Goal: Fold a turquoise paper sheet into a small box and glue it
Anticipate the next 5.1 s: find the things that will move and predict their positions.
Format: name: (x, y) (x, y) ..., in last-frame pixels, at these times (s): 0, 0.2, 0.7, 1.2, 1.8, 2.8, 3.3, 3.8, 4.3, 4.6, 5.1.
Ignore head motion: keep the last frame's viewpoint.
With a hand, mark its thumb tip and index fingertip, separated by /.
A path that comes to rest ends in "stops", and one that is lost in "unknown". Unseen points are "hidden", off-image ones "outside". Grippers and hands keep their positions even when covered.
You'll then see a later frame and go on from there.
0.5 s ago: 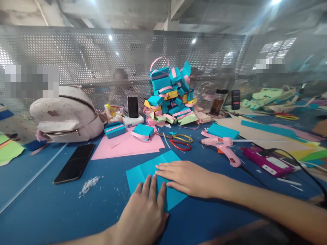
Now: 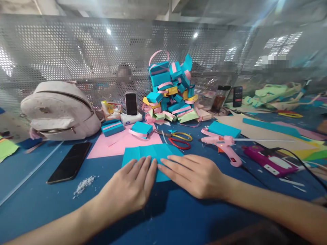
creased turquoise paper sheet: (153, 161) (153, 167) (153, 170) (151, 167) (150, 166) (151, 166) (150, 168) (151, 166) (148, 166) (148, 164) (145, 163)
left hand: (147, 180)/(157, 165) (141, 186)/(153, 174) (138, 195)/(135, 203) (141, 179)/(138, 187) (136, 181)/(131, 191) unknown
right hand: (174, 176)/(160, 168) (169, 183)/(158, 176) (178, 183)/(179, 187) (164, 181)/(169, 184) (164, 181)/(169, 185) (169, 183)/(169, 185) (168, 184)/(170, 186) (167, 184)/(171, 185) (164, 177)/(168, 181) (158, 185)/(160, 187) (157, 186)/(159, 190)

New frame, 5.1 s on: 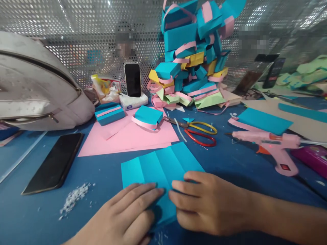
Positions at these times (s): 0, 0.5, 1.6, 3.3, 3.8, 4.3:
left hand: (153, 229)/(156, 215) (153, 242)/(161, 195) (153, 216)/(156, 218) unknown
right hand: (181, 212)/(182, 214) (184, 222)/(184, 217) (179, 193)/(186, 196) (196, 225)/(173, 211) (218, 199)/(196, 187) (207, 192)/(204, 191)

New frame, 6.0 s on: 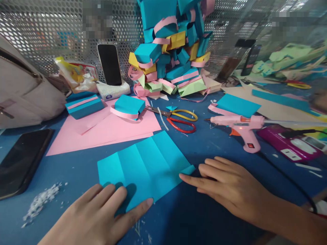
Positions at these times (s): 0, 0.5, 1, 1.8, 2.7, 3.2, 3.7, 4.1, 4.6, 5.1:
right hand: (199, 183)/(181, 176) (212, 175)/(193, 166) (188, 172)/(188, 172) (175, 172)/(177, 168) (213, 167)/(190, 167) (181, 139)/(168, 120) (173, 148)/(170, 144) (181, 146)/(168, 135) (178, 146)/(172, 142) (170, 144)/(164, 130)

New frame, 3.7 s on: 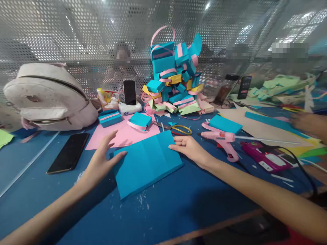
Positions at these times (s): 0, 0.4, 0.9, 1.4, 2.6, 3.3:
left hand: (124, 150)/(119, 130) (135, 155)/(129, 162) (133, 156)/(118, 167) (135, 174)/(148, 167) (122, 207)/(138, 192) (130, 183)/(138, 184)
right hand: (167, 147)/(167, 147) (171, 146)/(166, 140) (170, 146)/(169, 146) (168, 148)/(165, 139) (182, 181)/(177, 168) (152, 198)/(144, 186)

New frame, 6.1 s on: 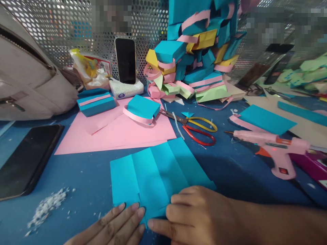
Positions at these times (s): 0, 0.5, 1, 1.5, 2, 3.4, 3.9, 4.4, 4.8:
creased turquoise paper sheet: (158, 179) (158, 181) (158, 191) (160, 202) (157, 202) (155, 178) (155, 182) (155, 180) (158, 180)
right hand: outside/(153, 224) outside/(146, 231) outside/(149, 234) outside/(150, 232) outside/(152, 238) (160, 239)/(146, 219) (155, 238)/(145, 227) (160, 238)/(146, 221) (161, 234)/(147, 214)

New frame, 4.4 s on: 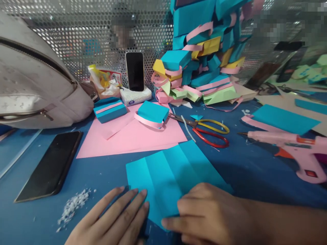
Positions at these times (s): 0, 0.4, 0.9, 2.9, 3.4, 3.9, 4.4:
creased turquoise paper sheet: (172, 181) (174, 181) (174, 180) (172, 179) (172, 181) (171, 183) (167, 188)
left hand: (142, 227)/(153, 206) (139, 223)/(157, 208) (143, 231)/(159, 210) unknown
right hand: (182, 238)/(166, 222) (183, 234)/(166, 214) (184, 234)/(166, 215) outside/(169, 231) (176, 227)/(158, 215) (171, 236)/(152, 222) (157, 243)/(139, 223)

